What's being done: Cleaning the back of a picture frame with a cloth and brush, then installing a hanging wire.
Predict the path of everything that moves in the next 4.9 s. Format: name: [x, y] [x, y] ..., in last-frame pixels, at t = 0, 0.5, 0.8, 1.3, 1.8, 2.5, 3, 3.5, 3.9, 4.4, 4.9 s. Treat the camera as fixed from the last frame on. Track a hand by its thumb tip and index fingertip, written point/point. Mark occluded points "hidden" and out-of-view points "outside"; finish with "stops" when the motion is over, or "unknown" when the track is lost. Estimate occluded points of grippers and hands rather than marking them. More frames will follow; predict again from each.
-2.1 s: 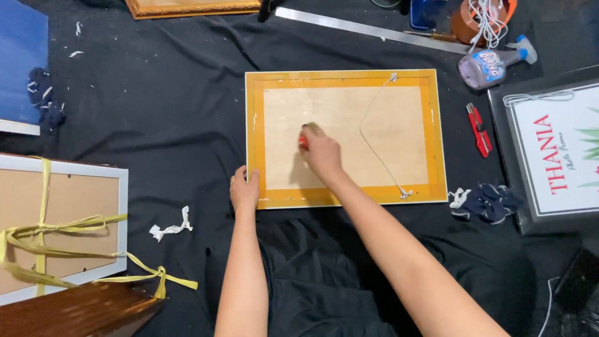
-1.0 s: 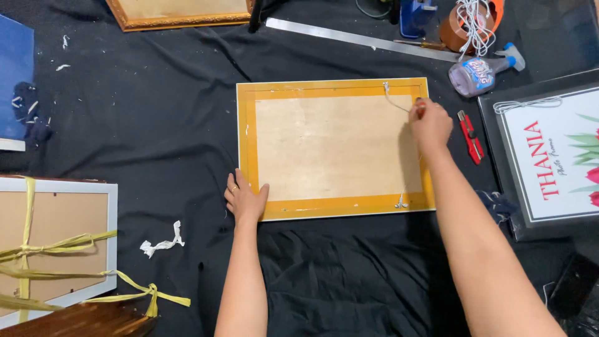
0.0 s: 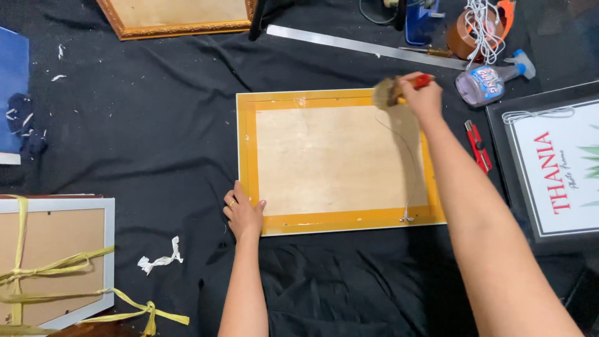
paintbrush with red-tipped handle: [400, 89] [374, 82] [253, 100] [256, 178] [268, 149] [309, 242] [316, 127] [343, 178] [367, 194] [370, 114] [410, 229]
left hand: [262, 202]/[236, 184] [264, 202]/[238, 184] [265, 204]/[240, 186] [211, 193]/[239, 183] [234, 188]/[246, 185] [258, 186]/[241, 185] [294, 202]/[282, 177] [295, 203]/[281, 178] [341, 194]/[321, 170] [343, 197]/[321, 170] [365, 200]/[344, 168]
right hand: [399, 79]/[409, 81] [372, 82]/[375, 83] [247, 100]/[248, 101] [261, 191]/[255, 185] [266, 149]/[262, 147] [313, 255]/[311, 253] [316, 130]/[313, 126] [349, 189]/[341, 184] [367, 201]/[361, 198] [372, 133]/[365, 122] [409, 237]/[404, 232]

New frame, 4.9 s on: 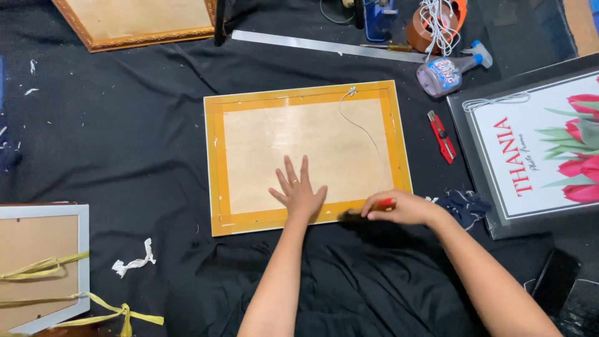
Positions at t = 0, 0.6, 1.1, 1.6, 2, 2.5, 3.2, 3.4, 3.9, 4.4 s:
paintbrush with red-tipped handle: [365, 212] [359, 89] [394, 218] [390, 83] [394, 137] [413, 182] [394, 121] [405, 177] [396, 198] [215, 229]
left hand: [325, 187]/[304, 159] [332, 195]/[311, 163] [332, 195]/[311, 162] [332, 194]/[311, 162] [332, 195]/[310, 163] [334, 195]/[312, 163] [332, 195]/[311, 163] [331, 196]/[311, 164] [290, 205]/[292, 198] [190, 208]/[191, 203]
right hand: [364, 219]/[361, 215] [357, 97]/[355, 93] [397, 227]/[394, 224] [384, 90]/[383, 86] [392, 148]/[390, 141] [412, 188]/[406, 183] [391, 130]/[392, 125] [403, 187]/[403, 183] [386, 200]/[388, 198] [206, 235]/[205, 228]

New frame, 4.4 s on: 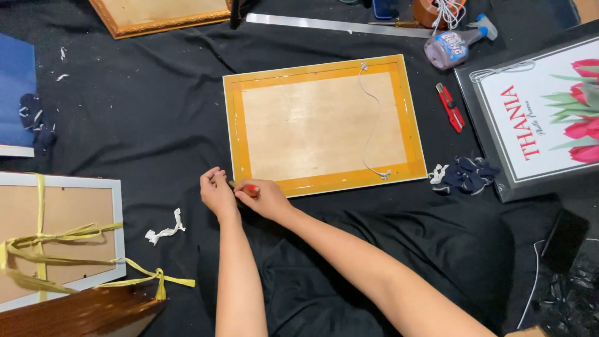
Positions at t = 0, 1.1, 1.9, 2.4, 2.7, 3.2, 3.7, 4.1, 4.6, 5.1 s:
paintbrush with red-tipped handle: [243, 189] [322, 141] [373, 107] [362, 92] [253, 100] [324, 69] [386, 59] [399, 70] [418, 157] [375, 175]
left hand: [218, 174]/[218, 170] [226, 167]/[227, 162] [248, 169]/[232, 161] [291, 169]/[265, 146] [292, 171]/[267, 147] [290, 169]/[266, 146] [291, 169]/[266, 146] [292, 171]/[267, 147] [291, 174]/[268, 153] [292, 207]/[282, 189]
right hand: [236, 194]/[234, 188] [318, 152]/[319, 144] [373, 102]/[373, 98] [359, 94]/[361, 90] [245, 104]/[246, 101] [318, 62]/[320, 61] [387, 51]/[394, 51] [396, 73]/[395, 69] [418, 167]/[417, 163] [371, 177]/[373, 175]

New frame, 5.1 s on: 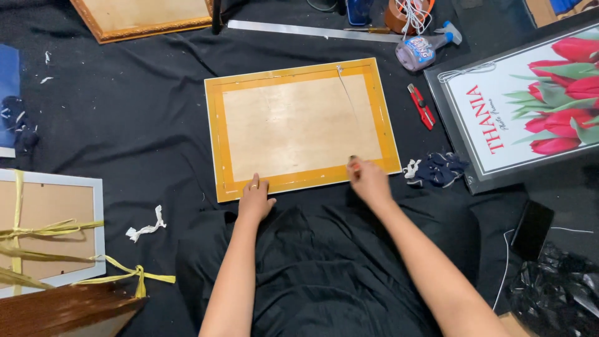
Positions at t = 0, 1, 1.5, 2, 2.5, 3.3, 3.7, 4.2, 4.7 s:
paintbrush with red-tipped handle: [355, 168] [418, 141] [408, 157] stops
white hanging wire: [355, 112] [355, 112] [355, 112] [353, 127] stops
left hand: [276, 201]/[267, 184] [273, 217]/[260, 188] [282, 216]/[261, 190] [330, 187]/[330, 182] [355, 182]/[356, 177] [356, 179]/[355, 179] [354, 179]/[353, 180] [358, 178]/[355, 178] [355, 171]/[353, 175]
right hand: [350, 169]/[352, 167] [412, 164]/[410, 154] [402, 197]/[398, 166] [371, 177]/[368, 173] [362, 181]/[361, 176] [366, 173]/[366, 171] [361, 175]/[359, 174] [358, 173]/[357, 172] [363, 179]/[361, 176]

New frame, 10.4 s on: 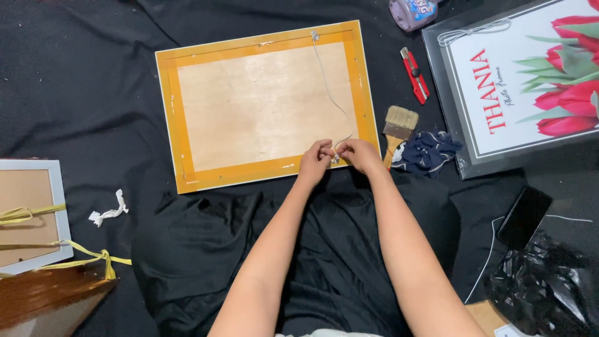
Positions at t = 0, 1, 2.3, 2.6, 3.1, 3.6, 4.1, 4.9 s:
left hand: [328, 158]/[331, 143] [334, 166]/[334, 153] [333, 156]/[330, 154] [332, 155]/[330, 153] [334, 152]/[332, 149] [336, 151]/[333, 147] [328, 148]/[327, 144] [326, 145]/[325, 143]
right hand: [342, 154]/[337, 153] [335, 152]/[338, 150] [334, 160]/[330, 156] [337, 152]/[334, 151] [330, 165]/[334, 160] [337, 165]/[335, 154] [331, 167]/[338, 160] [336, 162]/[337, 158]

